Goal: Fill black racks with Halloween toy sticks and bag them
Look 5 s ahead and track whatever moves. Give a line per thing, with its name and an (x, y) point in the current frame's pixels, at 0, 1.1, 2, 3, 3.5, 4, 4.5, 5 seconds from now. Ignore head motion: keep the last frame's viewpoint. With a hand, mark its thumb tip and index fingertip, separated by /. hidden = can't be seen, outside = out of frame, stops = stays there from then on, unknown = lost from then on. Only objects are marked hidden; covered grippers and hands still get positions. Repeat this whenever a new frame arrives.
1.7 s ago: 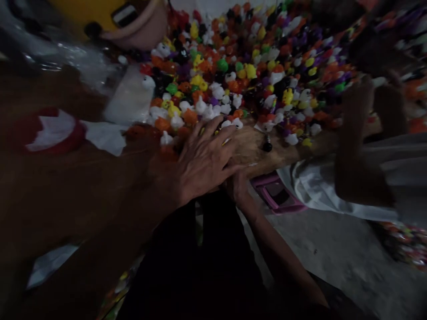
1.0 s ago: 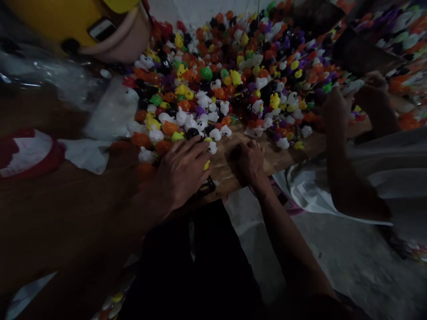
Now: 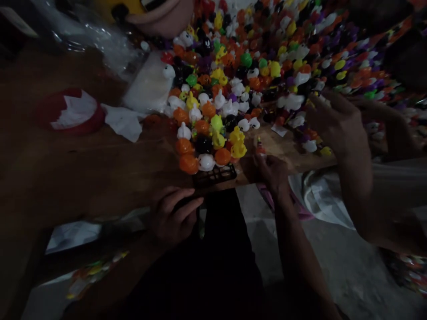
white ghost toy stick with orange base: (260, 148) (256, 163) (213, 176) (202, 182) (193, 176) stops
white ghost toy stick: hidden hidden hidden hidden hidden hidden (244, 160) (252, 154)
left hand: (192, 200)/(200, 197) (200, 171)/(201, 167) (207, 180)/(200, 174) (204, 180)/(201, 177) unknown
right hand: (259, 148)/(258, 161) (263, 174)/(262, 172) (205, 179)/(210, 180) (206, 187)/(204, 186) (286, 118)/(282, 115) (261, 110)/(260, 111) (247, 165)/(249, 166) (253, 171)/(249, 168)

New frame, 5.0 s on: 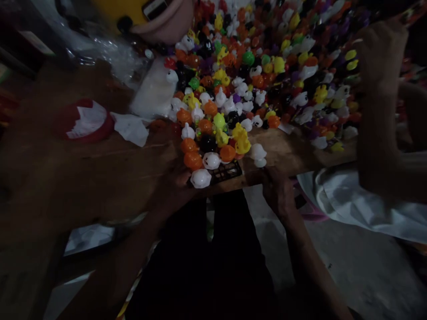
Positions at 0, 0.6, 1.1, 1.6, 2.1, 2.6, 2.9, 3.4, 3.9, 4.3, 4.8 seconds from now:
white ghost toy stick: (258, 155) (254, 163) (248, 166) (222, 171) (214, 176) (220, 175) stops
orange pumpkin toy stick: (272, 120) (272, 120) (272, 120) (272, 120) (272, 120) (272, 120) (272, 120) (268, 145) (248, 149) (253, 149) (263, 157)
right hand: (259, 172)/(255, 168) (251, 178)/(248, 176) (247, 176)/(251, 174) (216, 179)/(215, 181) (216, 182)/(213, 180) (233, 179)/(229, 171) (284, 118)/(281, 118) (270, 133)/(272, 132) (266, 150)/(261, 140) (260, 155)/(258, 153) (257, 175)/(253, 176)

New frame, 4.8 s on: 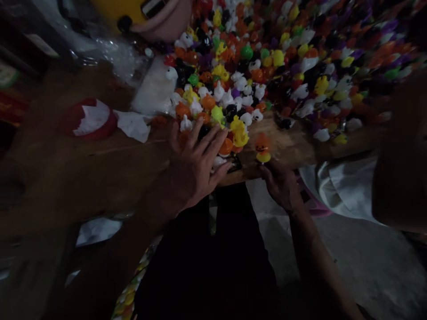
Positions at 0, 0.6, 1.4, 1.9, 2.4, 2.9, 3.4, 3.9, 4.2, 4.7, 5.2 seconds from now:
orange pumpkin toy stick: (263, 148) (237, 158) (234, 155) stops
white ghost toy stick with black base: hidden hidden (285, 118) (284, 114) (257, 147) (263, 160) (274, 152) (249, 155) (265, 160) (259, 161) (263, 159)
left hand: (224, 159)/(229, 130) (220, 165)/(227, 132) (240, 156)/(247, 125) (237, 158)/(245, 125) (245, 155)/(254, 118) (238, 151)/(248, 121) (237, 149)/(247, 121) (240, 140)/(254, 122) (232, 139)/(248, 129) (235, 143)/(249, 129) (242, 155)/(241, 147)
right hand: (257, 167)/(254, 168) (231, 170)/(228, 170) (294, 113)/(286, 113) (273, 109)/(274, 107) (266, 160)/(265, 153) (248, 166)/(248, 163) (243, 160)/(245, 159) (237, 163)/(236, 161) (240, 164)/(244, 169) (238, 163)/(241, 168) (241, 160)/(245, 168)

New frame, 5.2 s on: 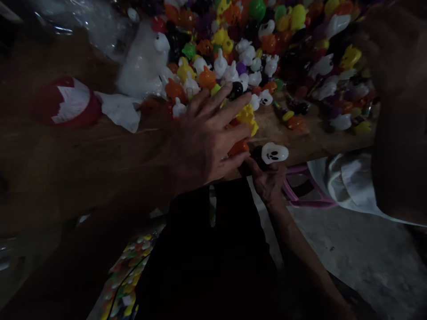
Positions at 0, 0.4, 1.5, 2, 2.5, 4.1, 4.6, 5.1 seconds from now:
white ghost toy stick with black base: (273, 154) (254, 151) (244, 146) stops
left hand: (248, 150)/(246, 139) (235, 151)/(234, 148) (92, 15)/outside (159, 101)/(171, 86) (141, 96)/(154, 76) (106, 156)/(112, 145) (107, 156)/(112, 146) (111, 155)/(117, 147)
right hand: (245, 153)/(250, 161) (242, 158)/(243, 158) (272, 160)/(272, 140) (274, 105)/(250, 83) (274, 118)/(256, 86) unknown

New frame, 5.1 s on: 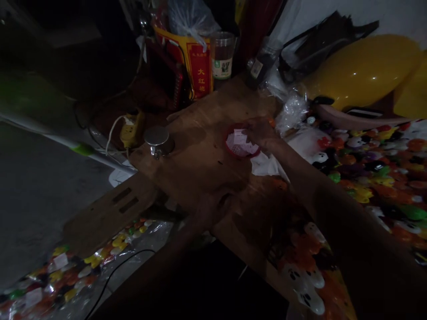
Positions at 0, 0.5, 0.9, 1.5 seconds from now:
small white paper label: (241, 137) (384, 272) (358, 291) hidden
left hand: (230, 198)/(237, 195) (228, 199)/(229, 195) (355, 307)/(366, 296) outside/(367, 313)
right hand: (243, 132)/(240, 132) (402, 260)/(398, 261) (364, 270)/(349, 266) (416, 305)/(394, 285)

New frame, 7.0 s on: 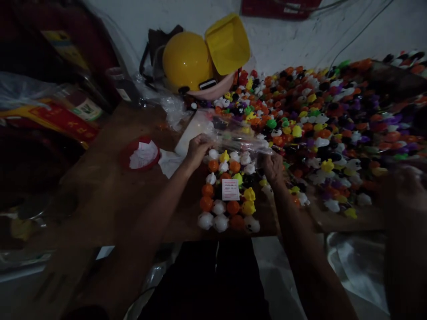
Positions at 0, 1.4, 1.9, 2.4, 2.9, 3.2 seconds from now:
black rack for toy sticks: (229, 196) hidden hidden (223, 207) stops
white ghost toy stick with orange base: (206, 220) hidden hidden (200, 242) (199, 239) (197, 239)
white ghost toy stick: (221, 223) hidden hidden (217, 243) (215, 241) (214, 241)
orange pumpkin toy stick: (236, 222) hidden hidden (235, 242) (232, 240) (231, 241)
white ghost toy stick with black base: (252, 224) hidden hidden (250, 242) stops
small white paper label: (230, 189) hidden hidden (234, 181) (222, 195) (222, 182)
clear plastic bag: (234, 138) hidden hidden (219, 144) (225, 144) (220, 142)

